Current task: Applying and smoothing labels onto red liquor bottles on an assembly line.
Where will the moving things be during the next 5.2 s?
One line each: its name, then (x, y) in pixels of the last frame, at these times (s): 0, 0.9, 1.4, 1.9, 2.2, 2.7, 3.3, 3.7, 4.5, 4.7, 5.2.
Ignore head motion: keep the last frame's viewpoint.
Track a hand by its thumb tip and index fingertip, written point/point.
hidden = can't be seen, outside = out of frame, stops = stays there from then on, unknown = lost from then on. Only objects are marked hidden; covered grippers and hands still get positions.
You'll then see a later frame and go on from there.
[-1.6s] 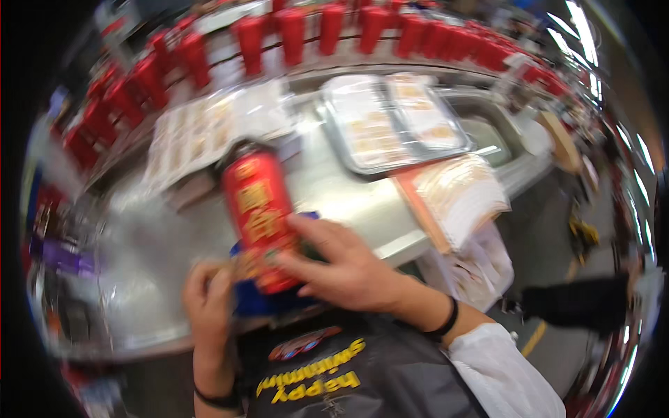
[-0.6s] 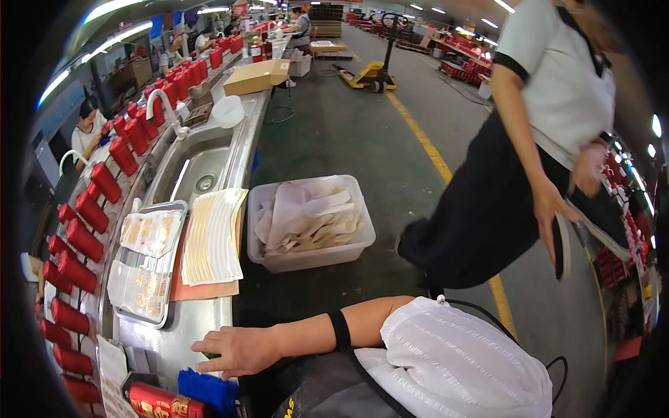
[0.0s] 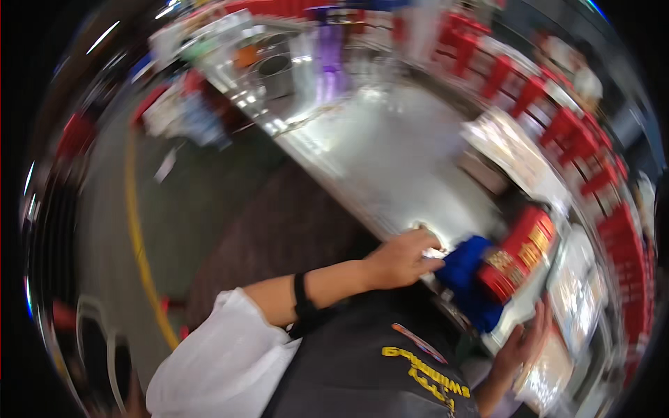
small gray-white wiping cloth: hidden (378, 255) (329, 242) (293, 241) (281, 257) (292, 276) (285, 282) hidden hidden hidden hidden
left hand: (435, 264)/(439, 249) (395, 279)/(392, 275) (347, 259)/(347, 259) (294, 241)/(303, 245) (276, 251)/(284, 254) (289, 269)/(295, 270) (284, 276)/(289, 277) (282, 278)/(287, 278) (262, 285)/(266, 283) (259, 291)/(261, 290) (254, 300)/(256, 301)
right hand: (519, 321)/(539, 301) (515, 326)/(536, 296) (516, 331)/(539, 302) (533, 298)/(532, 298) (534, 287)/(536, 284) (498, 273)/(509, 263) (467, 267)/(468, 253) (455, 266)/(454, 256) (449, 262)/(446, 251) (422, 247)/(420, 218) (391, 237)/(383, 191)

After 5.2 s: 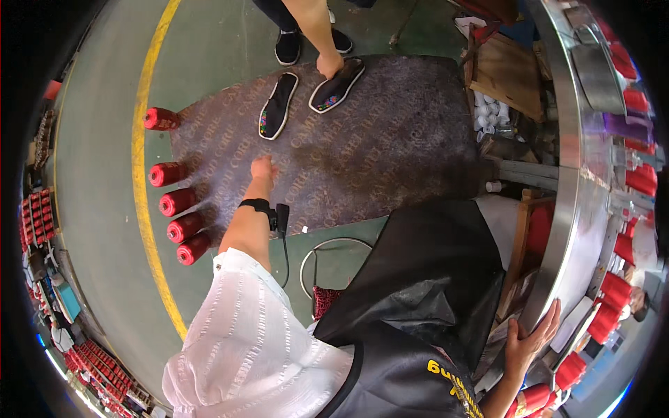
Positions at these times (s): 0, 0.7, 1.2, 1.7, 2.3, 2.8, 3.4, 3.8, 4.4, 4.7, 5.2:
black cloth shoe with floral embroidery: (277, 106) (278, 104) (275, 106) (267, 143) (218, 283) (320, 266) (518, 368) (536, 350) (539, 336) stops
small gray-white wiping cloth: hidden hidden hidden hidden (373, 201) (428, 215) (480, 251) (510, 274) hidden hidden hidden
left hand: (269, 155)/(268, 155) (270, 132)/(271, 135) (257, 132)/(254, 130) (242, 164)/(258, 159) (340, 165)/(387, 180) (399, 175)/(446, 202) (535, 262)/(544, 239) (516, 325)/(530, 249) (509, 294)/(529, 250) (508, 295)/(518, 252) (511, 294)/(510, 264)
right hand: (517, 321)/(557, 301) (520, 327)/(560, 309) (517, 326)/(557, 305) (521, 313)/(557, 292) (519, 309)/(550, 294) (516, 313)/(546, 302) (516, 353)/(482, 304) (510, 324)/(501, 283) (516, 304)/(501, 277) (517, 303)/(497, 275) (516, 300)/(493, 271)

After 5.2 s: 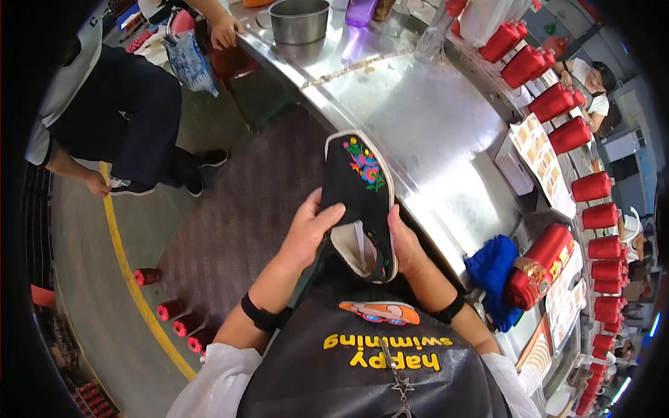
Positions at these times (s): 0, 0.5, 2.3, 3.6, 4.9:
black cloth shoe with floral embroidery: (360, 206) (351, 199) (336, 184) (273, 185) (272, 178)
left hand: (343, 206)/(342, 189) (334, 193)/(331, 183) (323, 179)/(318, 173) (259, 189)/(254, 187) (260, 182)/(258, 172)
right hand: (391, 204)/(358, 204) (375, 216)/(355, 200) (397, 217)/(391, 200) (423, 203)/(417, 189) (446, 200)/(445, 181)

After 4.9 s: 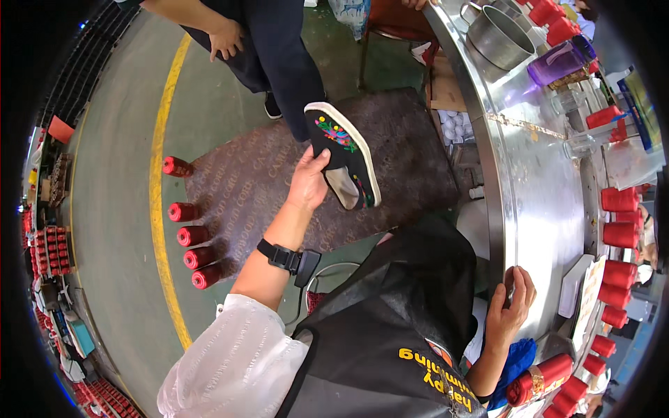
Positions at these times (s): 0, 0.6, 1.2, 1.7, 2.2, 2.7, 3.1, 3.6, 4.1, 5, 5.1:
black cloth shoe with floral embroidery: (343, 156) (346, 158) (299, 178) (276, 179) (266, 164) (281, 162) stops
left hand: (327, 150)/(329, 136) (326, 152)/(331, 143) (293, 187)/(292, 187) (270, 188)/(272, 188) (262, 173)/(266, 171) (315, 200)/(313, 202) (318, 214)/(316, 212) (329, 240)/(325, 240) (318, 242)/(318, 240) (325, 236)/(327, 231) (327, 235)/(328, 229)
right hand: (505, 287)/(516, 269) (502, 290)/(515, 272) (507, 291)/(519, 272) (511, 296)/(523, 278) (512, 296)/(525, 281) (516, 296)/(529, 281) (513, 293)/(525, 276) (503, 305)/(519, 290) (497, 311)/(516, 298) (489, 313)/(510, 301) (488, 313)/(509, 301)

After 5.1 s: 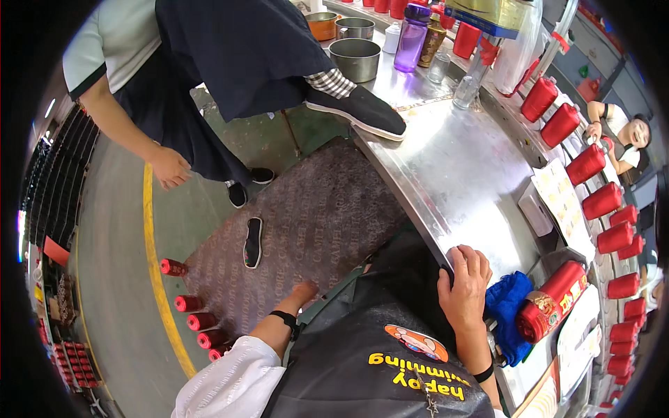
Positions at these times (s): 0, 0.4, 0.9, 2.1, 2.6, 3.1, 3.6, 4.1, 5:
left hand: (313, 295)/(312, 291) (316, 292)/(317, 288) (320, 286)/(317, 282) (290, 228)/(287, 224) (293, 228)/(286, 224) (290, 238)/(282, 234) (287, 247)/(275, 242) (287, 249)/(275, 244) (301, 257)/(295, 253)

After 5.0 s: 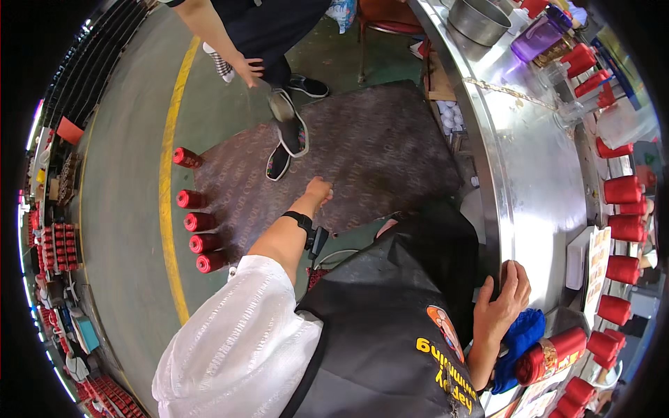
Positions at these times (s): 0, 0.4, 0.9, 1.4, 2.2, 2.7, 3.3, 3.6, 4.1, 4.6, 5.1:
red liquor bottle with gold labels: (551, 355) (551, 355) (551, 355) (551, 355) (551, 355) (551, 355) (551, 355) (551, 355) (551, 355) (557, 345) (560, 345)
green plastic scraper: hidden hidden hidden hidden (540, 392) (518, 380) (519, 382) (519, 384) (519, 386) (525, 402) (539, 394)
small gray-white wiping cloth: hidden hidden hidden hidden (525, 293) (576, 301) outside (435, 33) (550, 288) (563, 317) (567, 315)
left hand: (329, 185)/(323, 179) (334, 194)/(332, 187) (328, 203)/(329, 203) (351, 199)/(351, 193) (519, 298)/(530, 297) (568, 313)/(580, 277) (465, 43)/outside (473, 84)/(455, 22) (510, 326)/(558, 296) (521, 353)/(571, 329) (522, 355)/(575, 335)
right hand: (493, 282)/(511, 262) (493, 281)/(511, 262) (494, 281)/(512, 261) (491, 281)/(510, 263) (518, 373)/(536, 364) (505, 387)/(530, 370) (517, 383)/(523, 374) (509, 390)/(521, 377) (510, 385)/(520, 378) (532, 400)/(535, 394) (543, 392)/(544, 386)

